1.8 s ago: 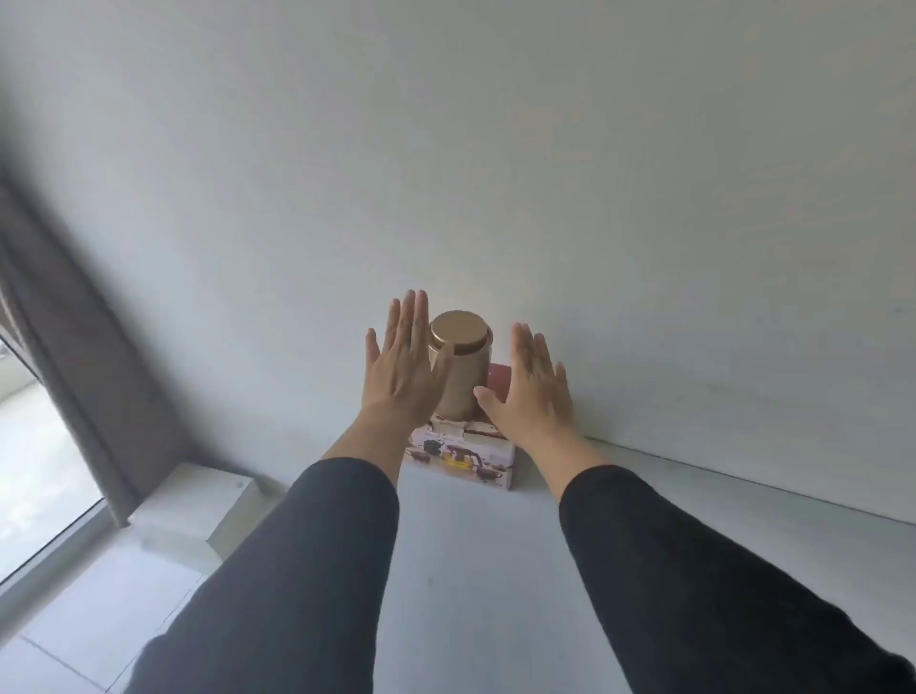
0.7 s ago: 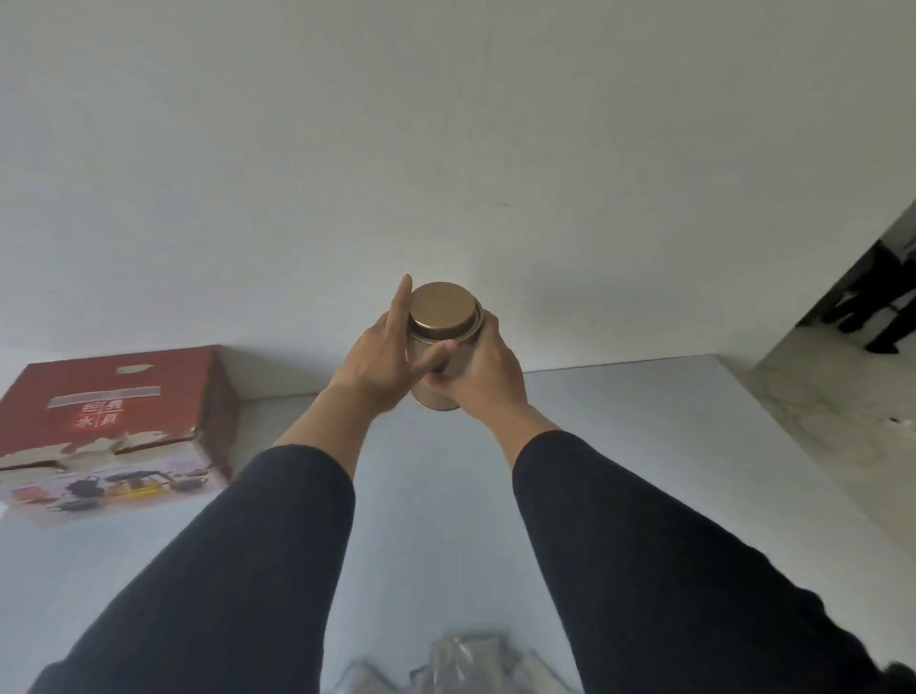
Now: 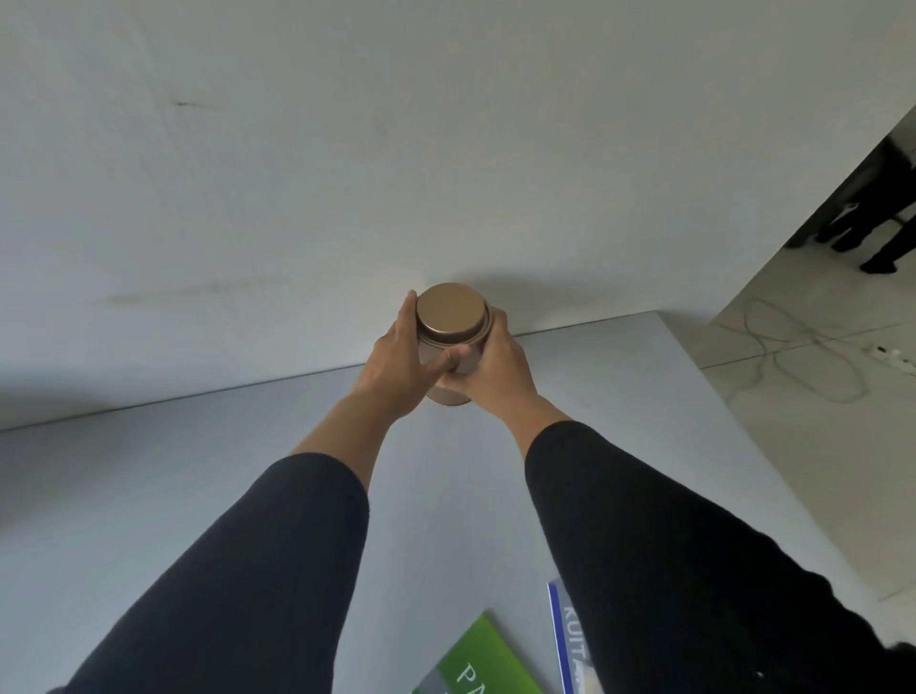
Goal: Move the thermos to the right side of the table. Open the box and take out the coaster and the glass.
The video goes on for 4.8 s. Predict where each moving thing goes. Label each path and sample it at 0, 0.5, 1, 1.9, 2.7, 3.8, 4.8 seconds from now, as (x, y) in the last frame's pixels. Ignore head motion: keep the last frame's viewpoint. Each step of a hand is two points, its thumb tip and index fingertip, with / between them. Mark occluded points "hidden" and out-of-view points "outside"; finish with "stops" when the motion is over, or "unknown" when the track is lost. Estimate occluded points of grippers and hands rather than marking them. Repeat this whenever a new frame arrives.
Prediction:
bronze cylindrical thermos: (452, 341) (458, 340) (454, 342) (422, 358) stops
left hand: (465, 343)/(410, 284) (474, 345)/(421, 286) (407, 365)/(330, 306) outside outside outside outside
right hand: (432, 373)/(473, 313) (440, 379)/(481, 315) (416, 401)/(487, 338) outside outside outside outside

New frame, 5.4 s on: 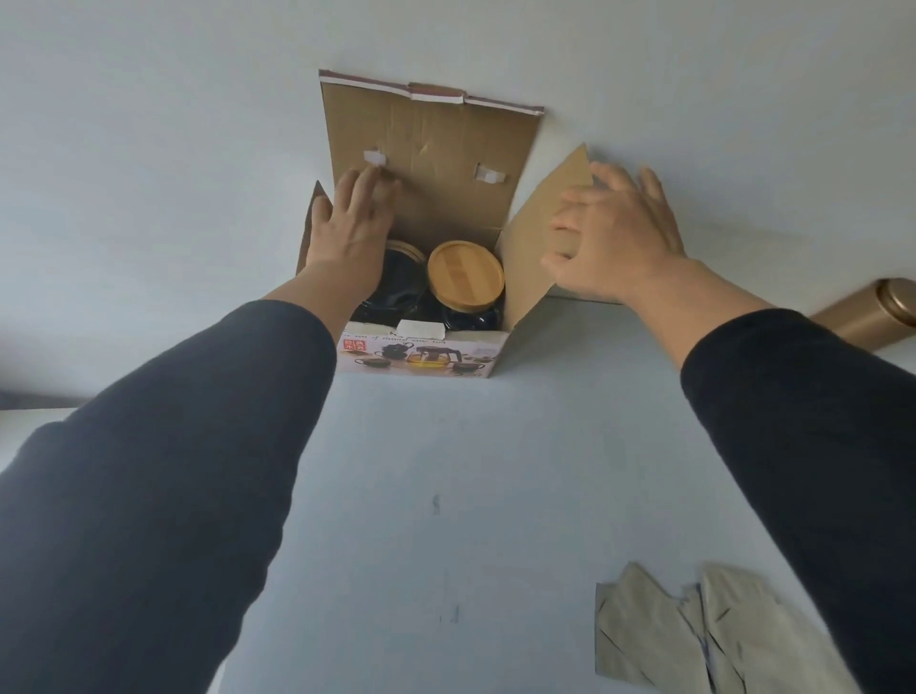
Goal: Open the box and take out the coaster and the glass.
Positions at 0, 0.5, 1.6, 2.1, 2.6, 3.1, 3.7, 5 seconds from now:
round bamboo coaster: (465, 275) (463, 269) (466, 269) (463, 272) (494, 232) (730, 310) (750, 339) hidden
round bamboo coaster: (405, 250) (405, 250) hidden (419, 236) (430, 193) (602, 291) (660, 334) (654, 326)
left hand: (358, 260)/(393, 177) (387, 215)/(403, 185) (413, 231)/(411, 224) (415, 232)/(407, 218) (410, 172)/(401, 163) (569, 283)/(565, 304) (627, 335)/(640, 351) (666, 324)/(625, 286)
right hand: (547, 249)/(552, 224) (465, 302)/(474, 238) (449, 310)/(463, 237) (444, 313)/(463, 238) (468, 277)/(505, 187) (688, 348)/(737, 284) (726, 366)/(748, 318) (713, 325)/(731, 288)

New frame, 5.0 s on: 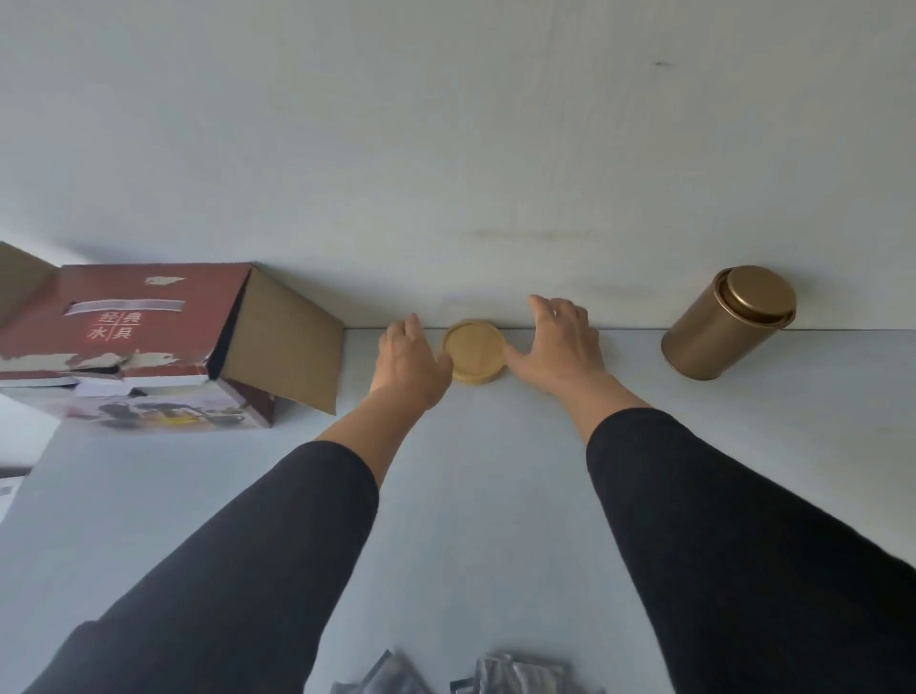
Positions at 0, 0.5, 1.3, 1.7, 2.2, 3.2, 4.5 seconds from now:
red cardboard tea set box: (150, 348) (150, 348) (167, 347) (185, 345) (199, 343) (166, 350) (142, 342)
glass cup with black handle: (165, 362) (165, 362) (165, 362) (161, 359) (171, 353) (172, 350) (569, 430)
left hand: (447, 350)/(407, 311) (146, 420)/(172, 397) (17, 310)/outside (87, 324)/(26, 213) (99, 324)/(28, 208) (93, 336)/(27, 253) (199, 374)/(133, 363)
right hand: (505, 345)/(533, 299) (240, 406)/(262, 375) (195, 345)/(211, 315) (166, 359)/(212, 327) (161, 375)/(216, 322) (152, 365)/(224, 316) (543, 437)/(590, 405)

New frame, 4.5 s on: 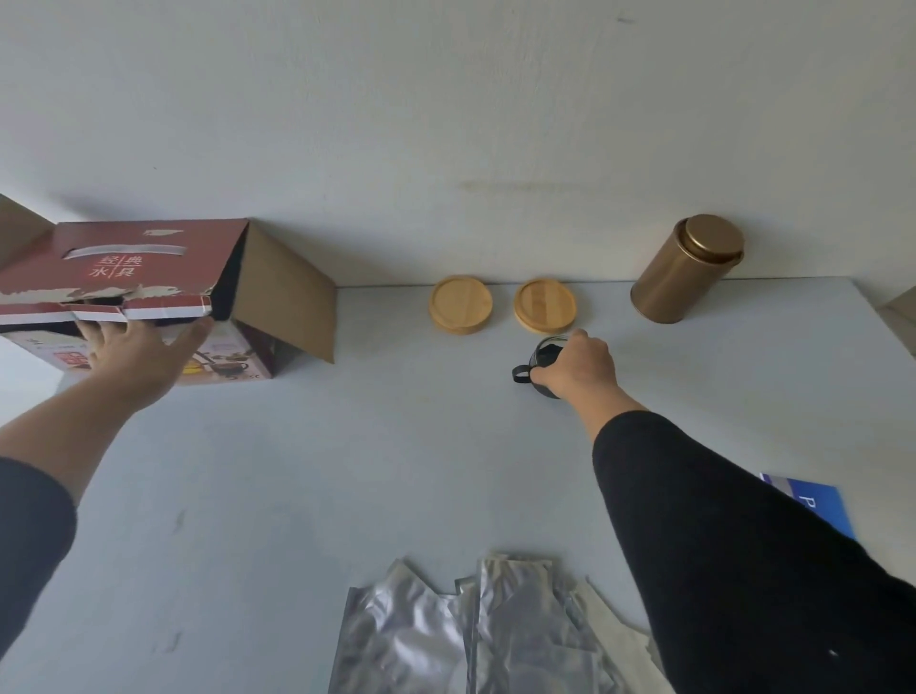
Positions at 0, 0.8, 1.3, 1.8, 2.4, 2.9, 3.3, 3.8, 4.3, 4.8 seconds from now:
glass cup with black handle: (228, 268) (228, 268) (228, 268) (222, 273) (207, 226) (390, 299) (450, 358) (464, 364) stops
left hand: (210, 321)/(141, 316) (81, 276)/(50, 181) (96, 243)/(54, 157) (103, 261)/(65, 180) (100, 262)/(61, 175) (100, 262)/(46, 174) (121, 266)/(62, 186) (113, 271)/(62, 185) (105, 265)/(59, 175) (108, 261)/(62, 171)
right hand: (529, 373)/(569, 345) (266, 285)/(291, 242) (166, 289)/(210, 232) (199, 289)/(238, 236) (165, 253)/(223, 192) (336, 303)/(414, 283) (410, 362)/(472, 348) (425, 371)/(492, 352) (342, 318)/(383, 294) (183, 315)/(204, 300)

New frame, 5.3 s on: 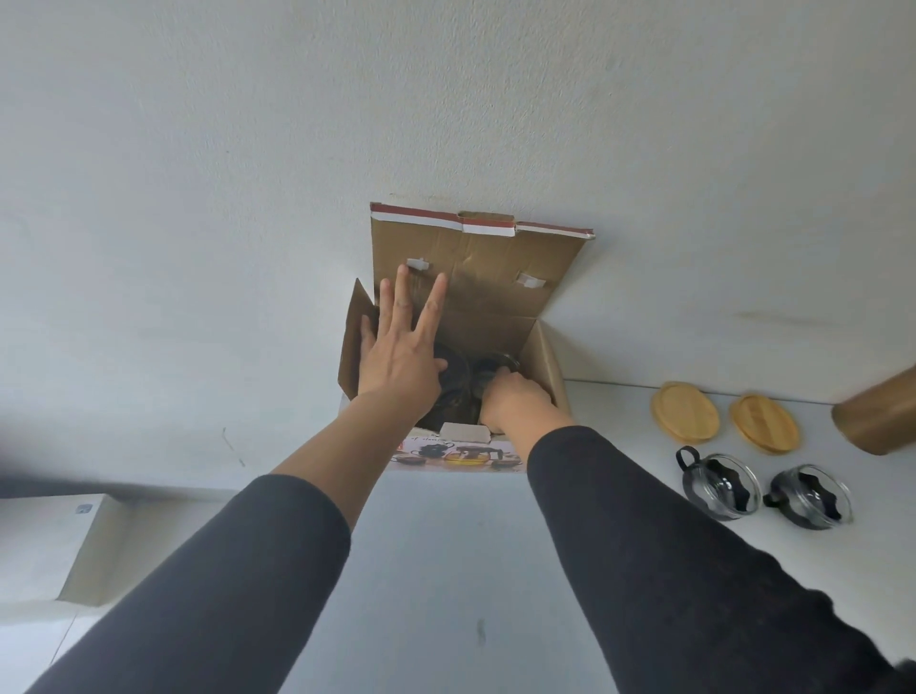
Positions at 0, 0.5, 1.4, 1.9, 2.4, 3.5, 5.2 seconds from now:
red cardboard tea set box: (458, 379) (461, 378) (455, 378) (423, 362) (436, 367) (457, 376) hidden
glass cup with black handle: (502, 407) (503, 408) (703, 485) (728, 552) (740, 557) hidden (754, 564)
left hand: (440, 348)/(435, 267) (438, 349)/(434, 267) (437, 346)/(425, 270) (396, 349)/(367, 272) (424, 346)/(385, 268) (436, 346)/(428, 267) unknown
right hand: (500, 408)/(500, 385) (471, 415)/(500, 385) (676, 483)/(735, 450) (690, 560)/(747, 544) (712, 564)/(766, 538) (490, 389)/(496, 343) unknown

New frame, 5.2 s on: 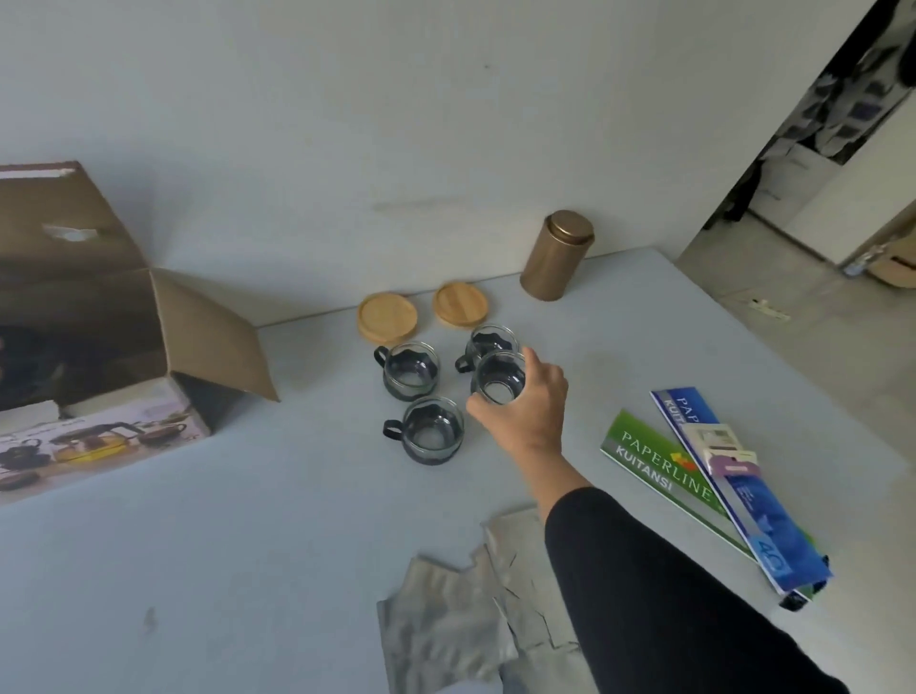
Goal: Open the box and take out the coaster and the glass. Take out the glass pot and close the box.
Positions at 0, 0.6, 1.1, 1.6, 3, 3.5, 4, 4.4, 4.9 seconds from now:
glass teapot with black lid: (20, 361) (20, 361) (20, 361) (20, 361) (8, 360) outside outside (213, 384) (315, 372)

